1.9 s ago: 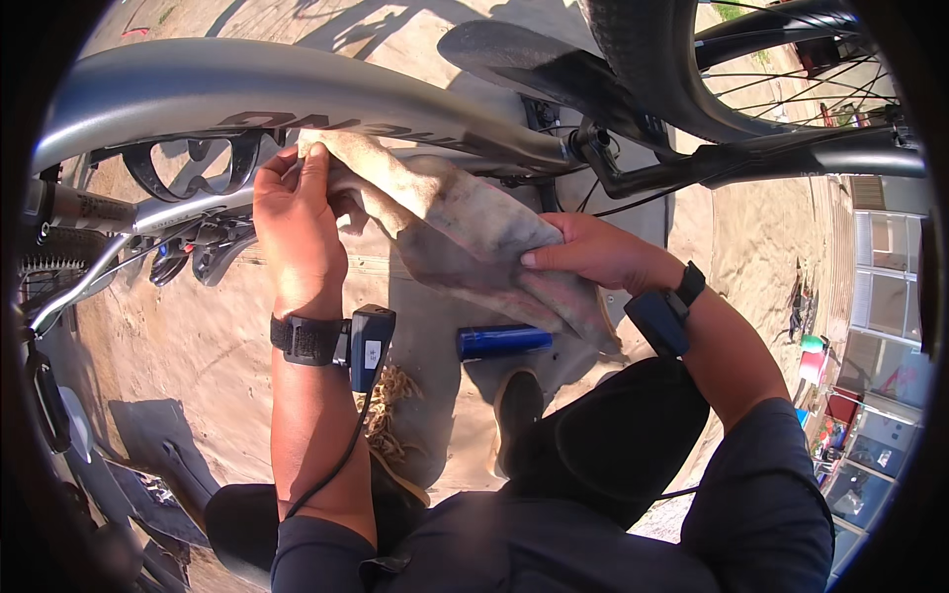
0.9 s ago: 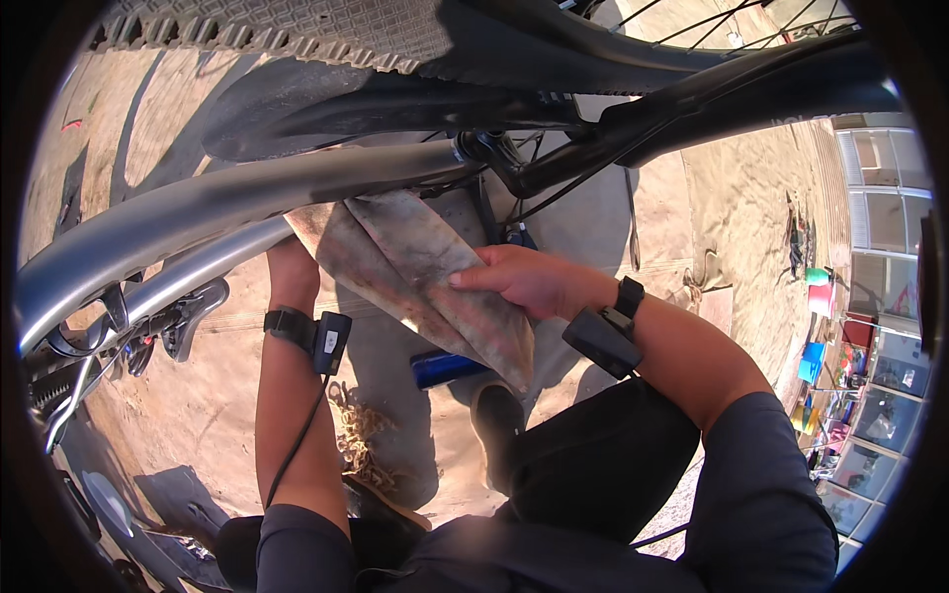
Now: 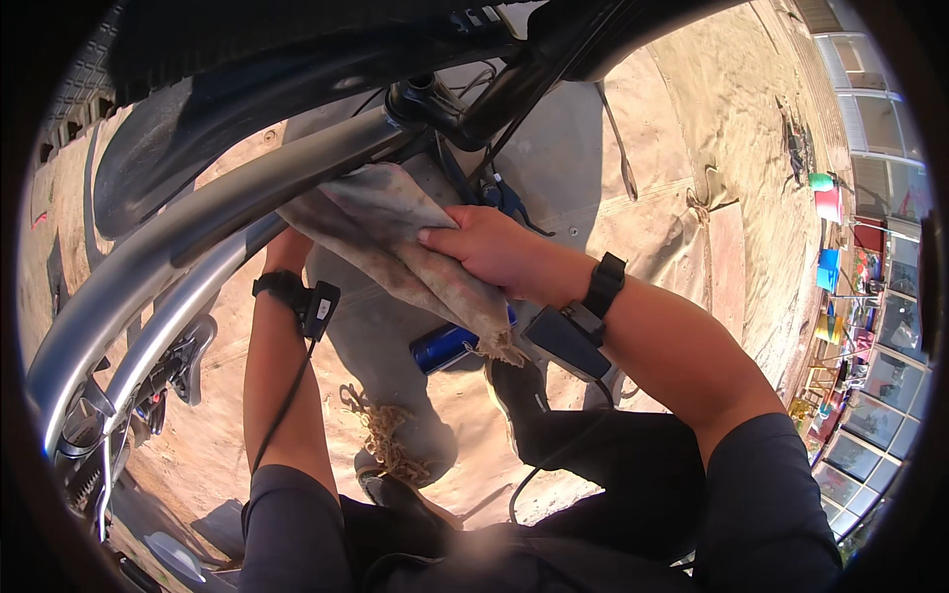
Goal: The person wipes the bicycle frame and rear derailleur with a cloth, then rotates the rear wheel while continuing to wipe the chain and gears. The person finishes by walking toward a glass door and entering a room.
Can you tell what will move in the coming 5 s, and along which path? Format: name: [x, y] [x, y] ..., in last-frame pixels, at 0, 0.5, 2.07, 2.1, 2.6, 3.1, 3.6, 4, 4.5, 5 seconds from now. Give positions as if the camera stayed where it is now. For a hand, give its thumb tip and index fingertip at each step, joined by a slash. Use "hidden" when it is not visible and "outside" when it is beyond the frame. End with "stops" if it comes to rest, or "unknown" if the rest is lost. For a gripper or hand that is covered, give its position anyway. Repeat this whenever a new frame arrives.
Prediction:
large stained beige cloth: [393, 237] [388, 227] [230, 302] [220, 315] [338, 306] [268, 309] [362, 191] [420, 307] [374, 181] [370, 188]
left hand: [315, 193]/[299, 168] [289, 203]/[292, 197] [206, 296]/[198, 281] [199, 311]/[189, 293] [241, 318]/[263, 279] [236, 321]/[231, 296] [356, 221]/[359, 186] [379, 286]/[390, 259] [226, 357]/[238, 316] [224, 376]/[227, 334]
right hand: [422, 239]/[413, 239] [419, 215]/[413, 217] [279, 341]/[294, 334] [252, 355]/[269, 346] [330, 346]/[332, 338] [304, 369]/[290, 330] [475, 338]/[462, 302] [415, 354]/[410, 256] [387, 163]/[403, 157] [393, 167]/[396, 166]

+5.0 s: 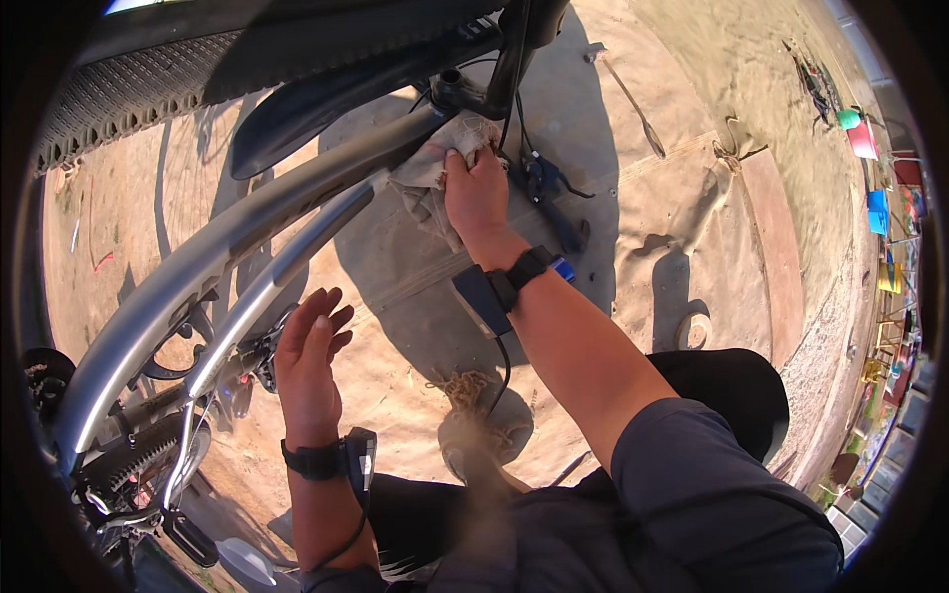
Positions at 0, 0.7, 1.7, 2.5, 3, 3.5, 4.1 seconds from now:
large stained beige cloth: [433, 170] [406, 164] [405, 298] [485, 167] [481, 195] [487, 192] [533, 190]
left hand: [319, 320]/[322, 291] [327, 336]/[328, 308] [334, 307]/[358, 278] [440, 66]/[429, 62] [433, 103]/[427, 88] [446, 102]/[441, 73] [482, 107]/[494, 91]
right hand: [448, 151]/[450, 153] [399, 164]/[411, 155] [449, 322]/[433, 301] [488, 151]/[486, 147] [477, 186]/[474, 180] [488, 186]/[480, 180] [540, 182]/[529, 171]

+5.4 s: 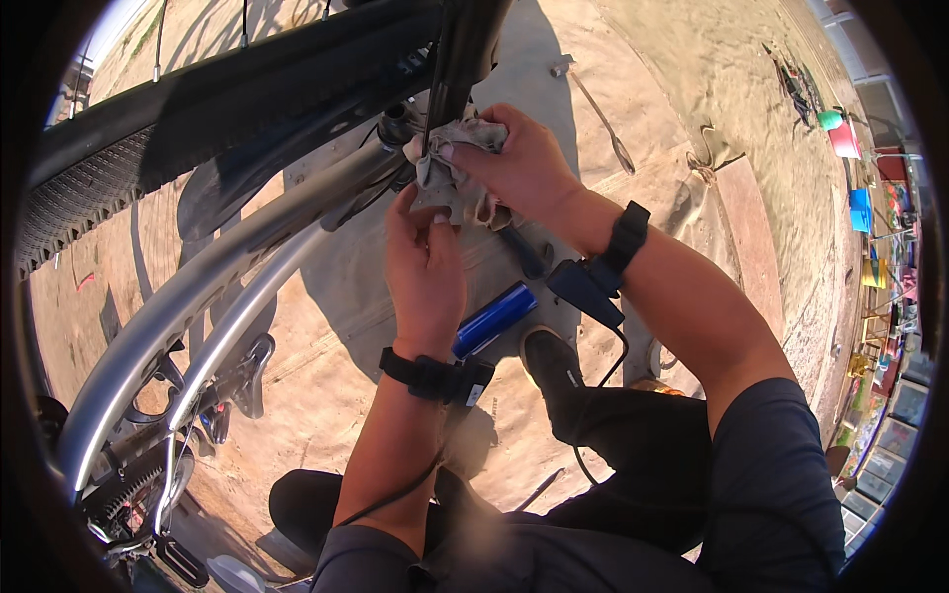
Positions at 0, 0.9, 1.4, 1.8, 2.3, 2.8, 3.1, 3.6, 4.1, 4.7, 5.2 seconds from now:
large stained beige cloth: [452, 170] [507, 229] outside hidden outside [563, 76] [585, 44] [553, 37] [595, 172] hidden hidden
left hand: [439, 219]/[418, 189] [448, 275]/[458, 237] [386, 345]/[392, 322] [370, 341]/[373, 321] [369, 346]/[371, 327] [376, 345]/[377, 329] [387, 341]/[387, 327] [421, 349]/[420, 336] [519, 394]/[503, 363] unknown
right hand: [450, 153]/[470, 138] [529, 244]/[520, 198] outside unknown

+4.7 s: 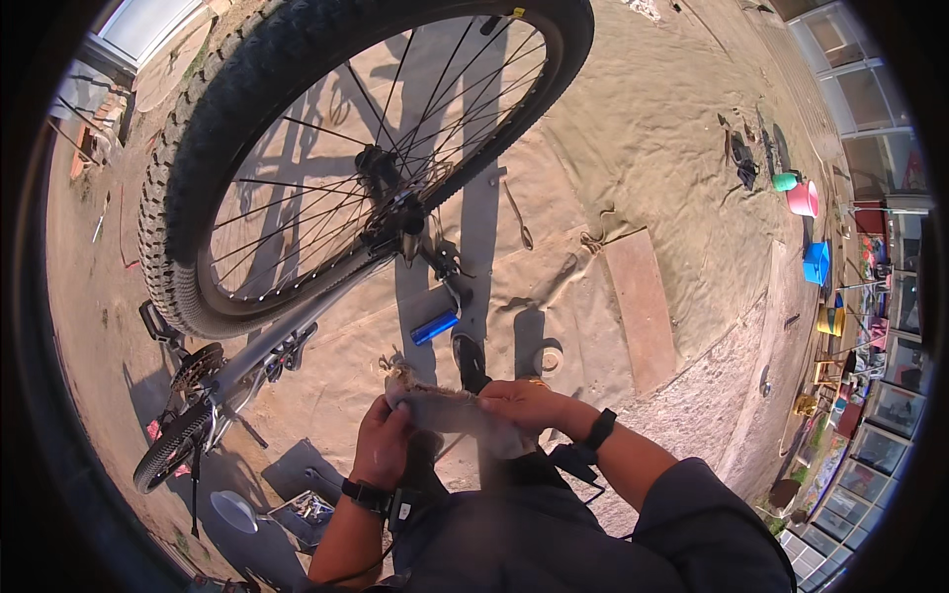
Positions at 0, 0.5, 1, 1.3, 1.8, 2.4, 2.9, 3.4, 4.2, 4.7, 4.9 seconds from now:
large stained beige cloth: [449, 411] [425, 403] [456, 393] [494, 335] [526, 282] [519, 259] [533, 232] [511, 274] [524, 275] [522, 261] [513, 262]
left hand: [403, 405]/[408, 387] [412, 408]/[412, 378] [418, 399]/[422, 385] [468, 353]/[470, 348] [531, 319]/[517, 313] [550, 291]/[531, 285] [551, 273]/[541, 270] [541, 316]/[529, 320] [569, 331]/[551, 329] [573, 282]/[558, 283] [569, 280]/[560, 282]
right hand: [480, 405]/[477, 407] [471, 428]/[450, 393] [475, 397]/[472, 388] [528, 336]/[516, 332] [555, 260]/[542, 263] [567, 249]/[546, 245] [575, 218]/[558, 213] [559, 244]/[532, 235] [583, 246]/[572, 245] [572, 263]/[562, 255] [573, 270]/[562, 257]

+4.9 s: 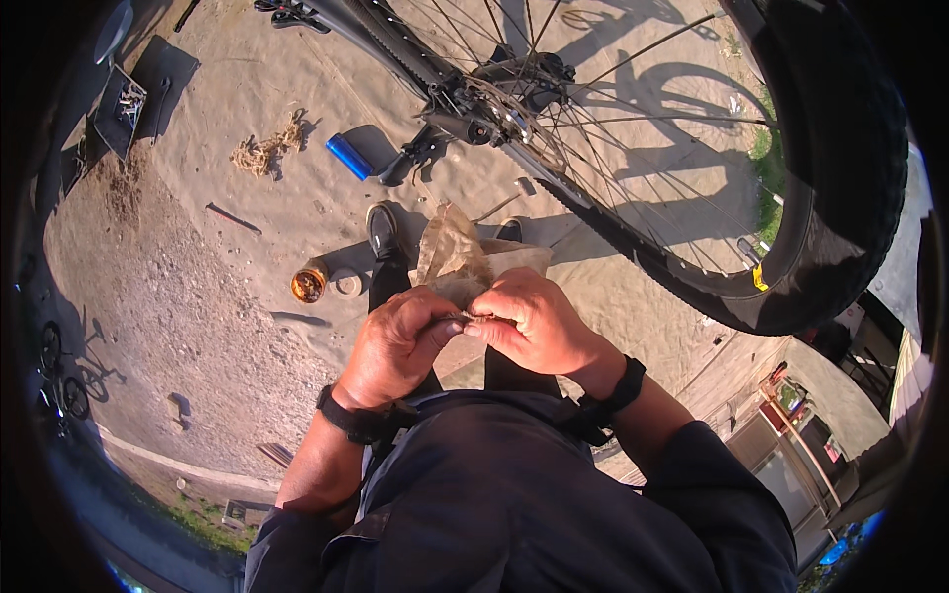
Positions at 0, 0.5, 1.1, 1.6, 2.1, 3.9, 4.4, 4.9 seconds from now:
large stained beige cloth: [460, 259] [431, 260] [440, 241] [474, 243] [438, 259] [381, 113] [285, 139] [285, 139]
narrow strip of beige cloth: hidden hidden hidden [295, 284] [206, 322] [218, 493] [262, 361] [376, 303]
left hand: [456, 328]/[452, 319] [451, 297]/[463, 314] [412, 218]/[428, 232] [225, 264]/[241, 274] [102, 323]/[115, 318] [234, 544]/[240, 544] [272, 385]/[266, 381] [339, 338]/[343, 295]
right hand: [469, 331]/[479, 315] [462, 296]/[470, 316] [450, 204]/[444, 221] [557, 223]/[549, 233] [570, 250]/[565, 253] [313, 73]/[316, 87] [247, 348]/[208, 313] [412, 314]/[414, 303]

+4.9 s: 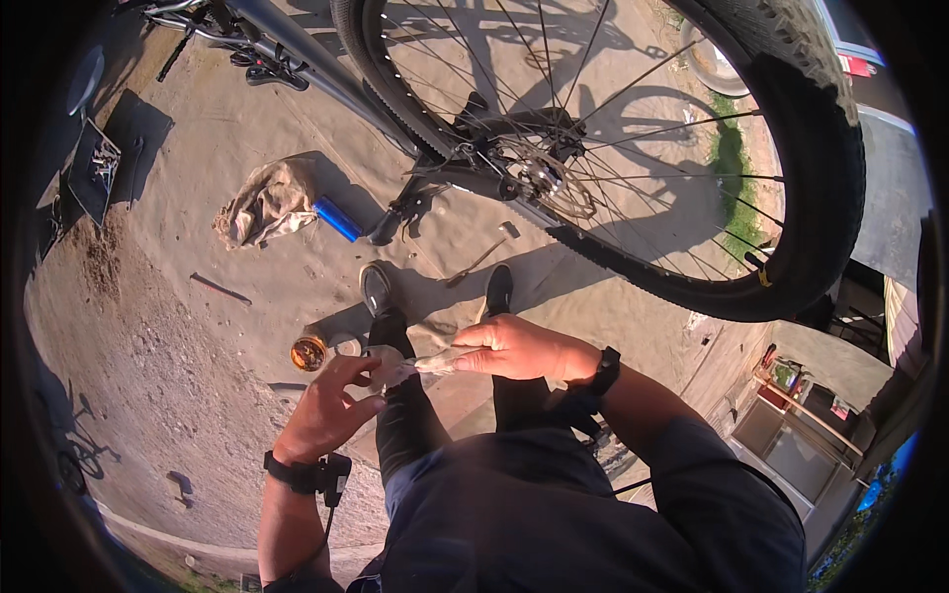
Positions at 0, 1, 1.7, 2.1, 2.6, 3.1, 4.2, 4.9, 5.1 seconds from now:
narrow strip of beige cloth: [415, 365] [539, 259] [527, 220] [523, 219] [522, 220] [525, 220] [523, 231] [540, 223] [548, 224]
left hand: [381, 405]/[376, 362] [518, 237]/[520, 231] [495, 193]/[501, 170] [493, 194]/[493, 171] [493, 209]/[499, 183] [490, 200]/[492, 173] [491, 207]/[503, 208] [515, 224]/[506, 207] [540, 211]/[527, 186]
right hand: [457, 370]/[453, 359] [551, 265]/[553, 248] [544, 248]/[545, 230] [539, 246]/[540, 222] [539, 248]/[541, 219] [541, 240]/[545, 214] [543, 251]/[547, 216] [554, 263]/[551, 241] [554, 267]/[551, 246]

